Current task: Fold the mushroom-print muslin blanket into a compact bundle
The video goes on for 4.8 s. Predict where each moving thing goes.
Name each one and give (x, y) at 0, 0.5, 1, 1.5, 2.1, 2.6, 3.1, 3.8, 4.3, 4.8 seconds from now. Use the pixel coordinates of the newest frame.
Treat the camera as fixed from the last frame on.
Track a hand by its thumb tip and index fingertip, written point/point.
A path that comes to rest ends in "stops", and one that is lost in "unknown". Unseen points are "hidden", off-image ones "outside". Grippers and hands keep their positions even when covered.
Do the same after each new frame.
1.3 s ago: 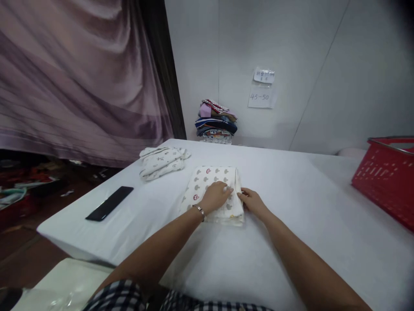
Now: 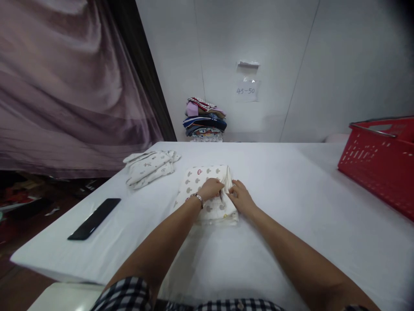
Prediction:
right hand: (228, 195)/(229, 195) (230, 191)/(229, 192) (230, 189)/(229, 191) (225, 194)/(228, 196) (228, 191)/(228, 193) (232, 187)/(229, 189) (229, 193)/(231, 191) (227, 192)/(226, 192) (233, 188)/(232, 188) (230, 192)/(232, 190)

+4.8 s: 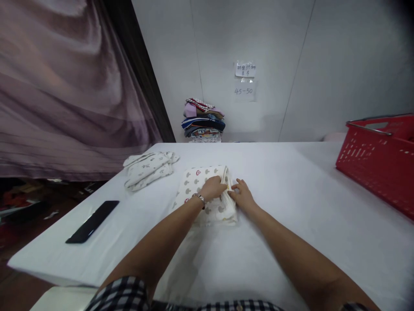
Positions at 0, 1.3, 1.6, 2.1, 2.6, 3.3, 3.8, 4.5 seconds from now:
right hand: (229, 193)/(231, 190) (228, 192)/(228, 192) (229, 188)/(229, 192) (230, 187)/(228, 190) (235, 183)/(235, 187) (228, 189)/(224, 188) (232, 188)/(232, 185) (233, 191)/(231, 180)

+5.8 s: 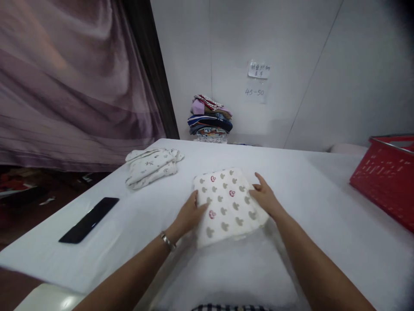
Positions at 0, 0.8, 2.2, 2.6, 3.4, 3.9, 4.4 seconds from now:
mushroom-print muslin blanket: (227, 204) (236, 215) (235, 213) (236, 212) (236, 215) (236, 214) (236, 207)
left hand: (206, 206)/(196, 193) (238, 172)/(246, 170) (246, 166)/(247, 170) (243, 166)/(248, 169) (244, 169)/(247, 170) (246, 170)/(247, 166) (243, 212)/(245, 201)
right hand: (250, 193)/(255, 175) (261, 198)/(259, 179) (260, 199)/(256, 178) (260, 199)/(254, 180) (259, 198)/(257, 180) (259, 198)/(258, 180) (267, 193)/(268, 184)

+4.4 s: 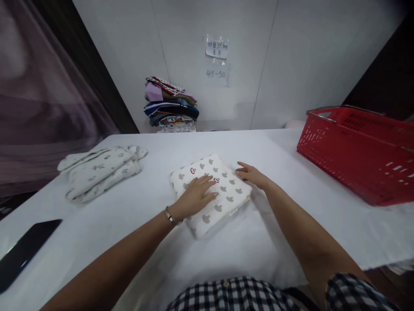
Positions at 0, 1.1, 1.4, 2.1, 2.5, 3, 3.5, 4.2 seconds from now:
mushroom-print muslin blanket: (210, 192) (208, 194) (207, 194) (208, 193) (210, 193) (213, 193) (195, 187) (193, 191)
left hand: (216, 194)/(217, 184) (194, 221)/(194, 207) (188, 187)/(182, 177) (195, 177)/(190, 168) (181, 175)/(172, 170) (180, 175)/(170, 172) (171, 163)/(163, 160) (177, 220)/(176, 204)
right hand: (237, 172)/(237, 164) (244, 186)/(244, 182) (218, 199)/(219, 182) (208, 175)/(211, 164) (210, 171)/(212, 163) (221, 173)/(227, 172) (212, 179)/(214, 176) (222, 201)/(220, 195)

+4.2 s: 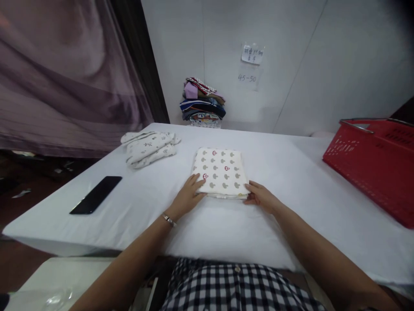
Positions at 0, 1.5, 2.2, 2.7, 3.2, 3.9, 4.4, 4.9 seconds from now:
left hand: (205, 194)/(205, 182) (192, 194)/(197, 183) (197, 187)/(197, 189) (197, 186)/(198, 188) (201, 197)/(204, 198) (198, 193)/(198, 194) (197, 194)/(198, 195) (198, 189)/(197, 192)
right hand: (245, 185)/(242, 182) (242, 190)/(235, 186) (239, 186)/(236, 188) (230, 192)/(229, 190) (231, 186)/(237, 190) (231, 190)/(233, 191) (231, 189)/(232, 189) (223, 207)/(219, 206)

